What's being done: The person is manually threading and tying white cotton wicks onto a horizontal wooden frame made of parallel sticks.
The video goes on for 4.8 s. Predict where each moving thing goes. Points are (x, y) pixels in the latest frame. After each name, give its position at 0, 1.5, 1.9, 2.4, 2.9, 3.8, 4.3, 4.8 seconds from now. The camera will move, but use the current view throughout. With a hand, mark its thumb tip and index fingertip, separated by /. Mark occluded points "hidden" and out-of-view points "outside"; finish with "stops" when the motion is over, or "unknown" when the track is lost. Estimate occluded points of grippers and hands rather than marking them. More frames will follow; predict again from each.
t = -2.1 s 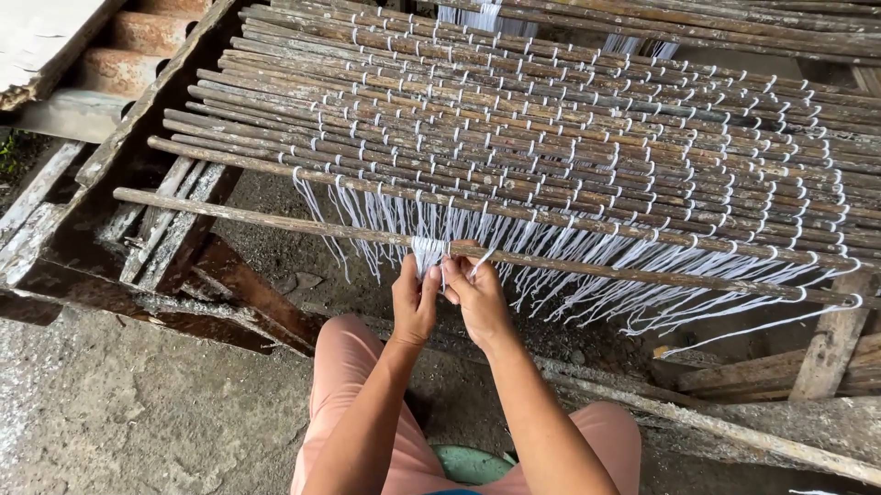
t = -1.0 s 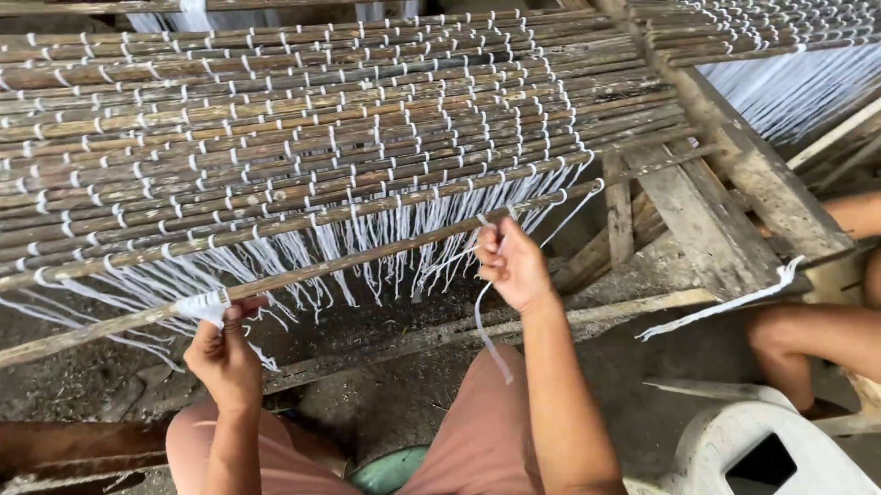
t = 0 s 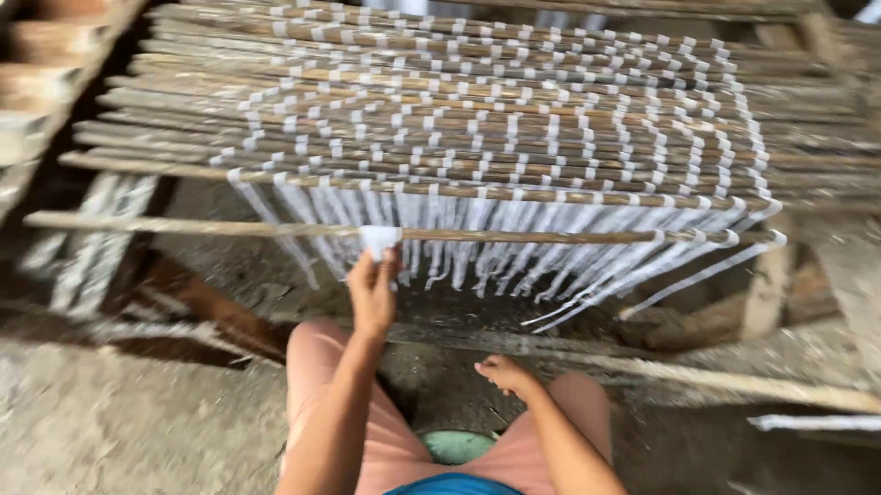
left hand: (384, 254)/(394, 262) (396, 257)/(396, 276) (392, 258)/(397, 279) (385, 262)/(398, 262) (381, 260)/(397, 260) (379, 271)/(388, 274) (375, 269)/(384, 260) (381, 264)/(390, 258)
right hand: (475, 359)/(479, 363) (405, 245)/(403, 244) (397, 272)/(394, 281) (420, 246)/(418, 238) (586, 245)/(561, 254) (460, 383)/(471, 389) (384, 256)/(382, 249) (389, 260)/(391, 250)

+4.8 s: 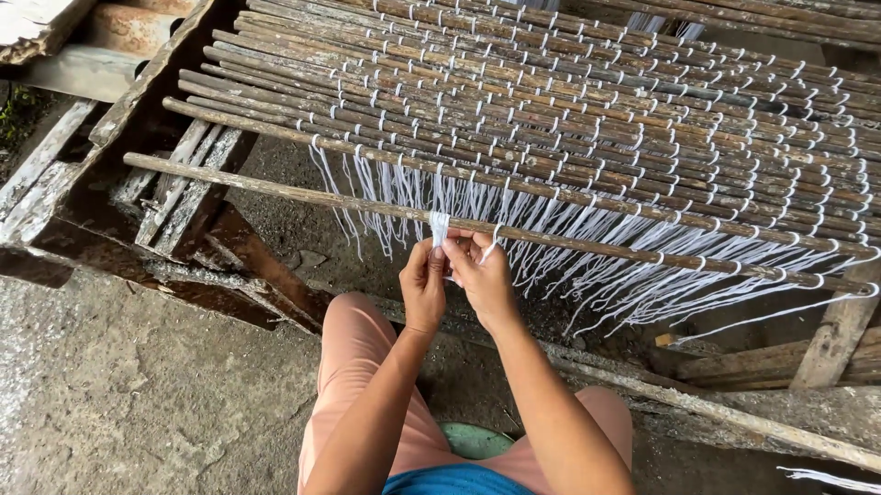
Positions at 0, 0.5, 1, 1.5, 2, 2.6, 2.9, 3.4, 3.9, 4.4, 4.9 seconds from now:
bunch of white cotton wicks: (439, 230) (401, 223) (399, 224) (407, 224) (418, 226) (414, 224) (414, 224) (412, 226) (408, 223) (412, 225) (417, 225)
left hand: (437, 249)/(447, 245) (392, 226)/(400, 238) (409, 231)/(417, 242) (413, 237)/(423, 238) (414, 239)/(426, 234) (414, 236)/(427, 238) (412, 239)/(426, 236) (409, 239)/(422, 233) (414, 233)/(425, 233) (418, 232)/(429, 238) (421, 237)/(432, 246)
right hand: (446, 246)/(450, 237) (504, 250)/(499, 245) (595, 256)/(570, 262) (491, 344)/(500, 353) (419, 238)/(423, 230) (419, 225)/(419, 216) (433, 221)/(432, 224) (439, 221)/(439, 219) (486, 235)/(462, 244) (531, 237)/(488, 257) (474, 312)/(477, 327)

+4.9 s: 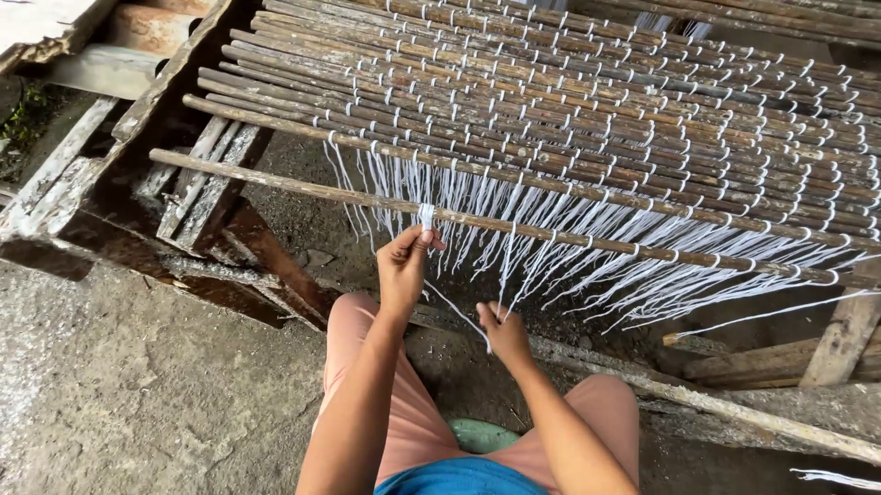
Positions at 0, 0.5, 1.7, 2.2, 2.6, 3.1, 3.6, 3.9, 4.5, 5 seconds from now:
bunch of white cotton wicks: (427, 220) (426, 219) (402, 217) (384, 227) (368, 219) (357, 213) (359, 215) (368, 212) (359, 214) (357, 212)
left hand: (430, 232)/(441, 241) (409, 242)/(421, 240) (375, 217)/(387, 221) (394, 234)/(399, 239) (367, 221)/(375, 224) (363, 218)/(373, 232) (366, 225)/(375, 235) (373, 229)/(377, 240) (354, 229)/(357, 224) (354, 223)/(362, 228)
right hand: (480, 309)/(483, 325) (507, 299)/(516, 307) (440, 226)/(435, 218) (456, 232)/(449, 234) (436, 226)/(434, 222) (461, 226)/(437, 236) (422, 294)/(413, 310) (445, 312)/(451, 317) (393, 280)/(388, 283) (416, 246)/(401, 250)

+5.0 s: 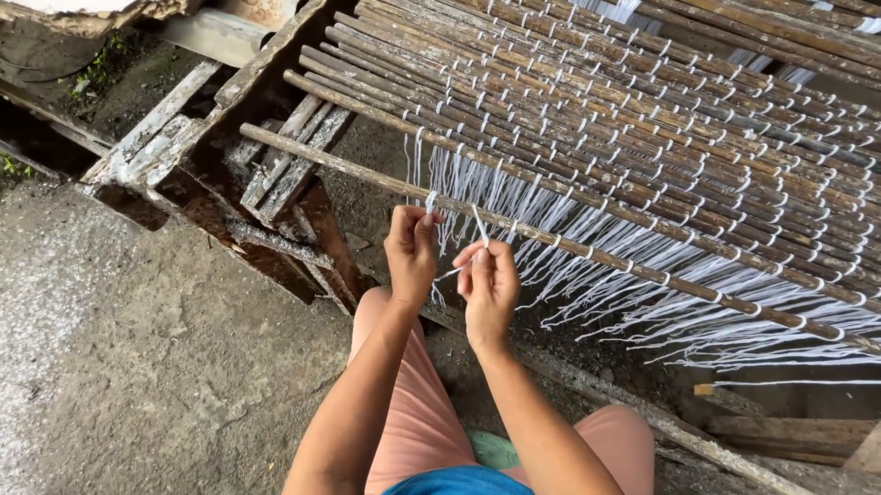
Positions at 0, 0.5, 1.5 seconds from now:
bunch of white cotton wicks: (429, 205) (428, 212) (401, 200)
left hand: (425, 216)/(431, 222) (416, 225)/(428, 228) (399, 213)/(404, 215)
right hand: (483, 248)/(467, 250) (457, 342)/(455, 351) (428, 255)/(421, 240)

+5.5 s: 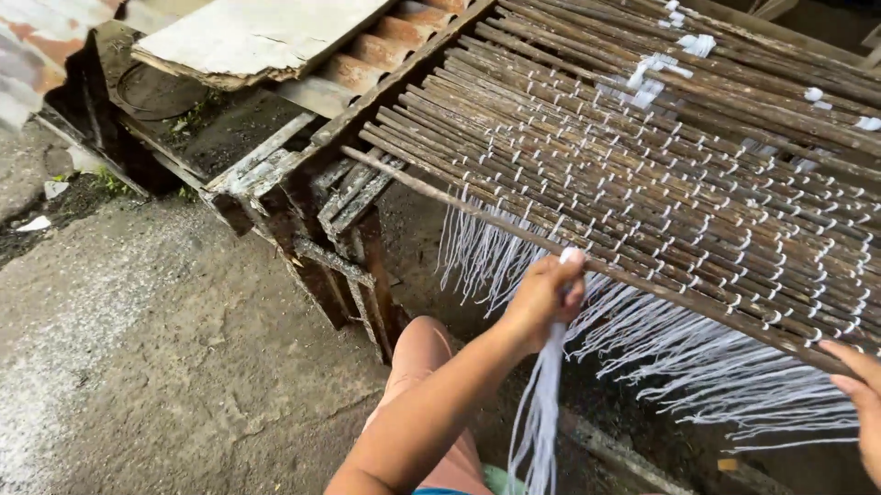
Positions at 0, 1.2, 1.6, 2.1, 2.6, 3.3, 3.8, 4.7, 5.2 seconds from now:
wooden stick: (592, 264) (612, 293) (623, 293) (581, 297) stops
bunch of white cotton wicks: (562, 309) (554, 279) (581, 298) (579, 299) (576, 301) (572, 299) (538, 284) (534, 287) (560, 294)
left hand: (583, 262)/(585, 274) (568, 276)/(580, 284) (592, 300)/(590, 294) (576, 307)/(579, 309) (576, 305)/(578, 309) (569, 302)/(574, 303) (534, 294)/(539, 303) (535, 299)/(538, 302) (554, 299)/(562, 306)
right hand: (843, 371)/(824, 345) (778, 363)/(793, 362) (775, 370)/(803, 364) (598, 311)/(595, 301) (606, 310)/(604, 307) (608, 307)/(603, 301) (701, 354)/(678, 352) outside/(829, 444) (556, 373)/(549, 378)

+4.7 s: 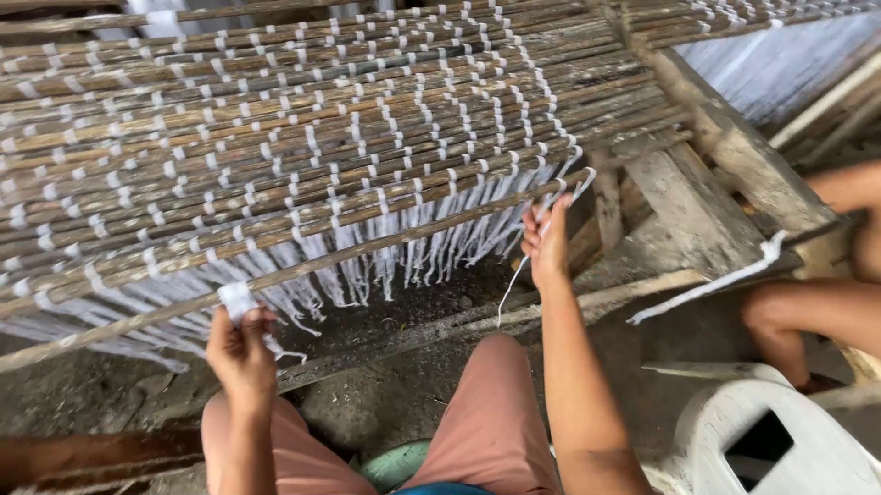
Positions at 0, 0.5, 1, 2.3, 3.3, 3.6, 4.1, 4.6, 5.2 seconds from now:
bunch of white cotton wicks: (240, 302) (257, 297) (252, 300) (213, 323) (189, 326) (192, 326) (216, 316) (220, 316) (224, 313)
left hand: (252, 312)/(257, 312) (254, 307)/(270, 303) (245, 311)/(259, 308) (255, 310)/(253, 315) (210, 328)/(224, 317) (214, 334)/(224, 321) (221, 327)/(239, 320) (224, 330)/(245, 321) (224, 335)/(251, 322)
right hand: (560, 201)/(528, 218) (348, 336)/(347, 344) (271, 293)/(269, 289) (263, 313)/(264, 300) (511, 208)/(499, 224) (520, 203)/(499, 219) (412, 341)/(422, 347) (224, 316)/(226, 317) (265, 306)/(258, 302)

